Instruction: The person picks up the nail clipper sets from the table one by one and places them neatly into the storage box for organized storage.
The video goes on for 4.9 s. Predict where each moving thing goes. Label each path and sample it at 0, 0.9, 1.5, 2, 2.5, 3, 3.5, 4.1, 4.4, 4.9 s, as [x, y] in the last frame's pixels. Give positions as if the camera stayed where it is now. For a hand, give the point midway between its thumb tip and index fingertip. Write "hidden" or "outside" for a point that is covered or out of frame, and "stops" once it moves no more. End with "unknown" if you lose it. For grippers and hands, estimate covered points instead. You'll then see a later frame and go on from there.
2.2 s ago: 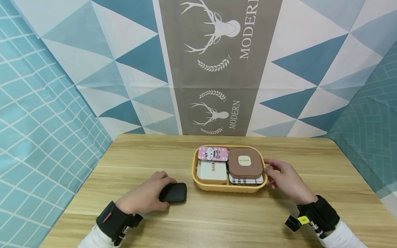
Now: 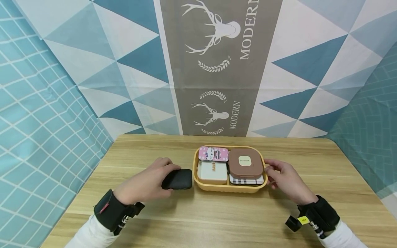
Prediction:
black nail clipper case: [177, 179] [191, 176] [198, 174] [203, 173] [207, 173] [211, 173] [213, 173] stops
left hand: [172, 181] [186, 178] [193, 175] [198, 174] [203, 175] [207, 176] [209, 175] stops

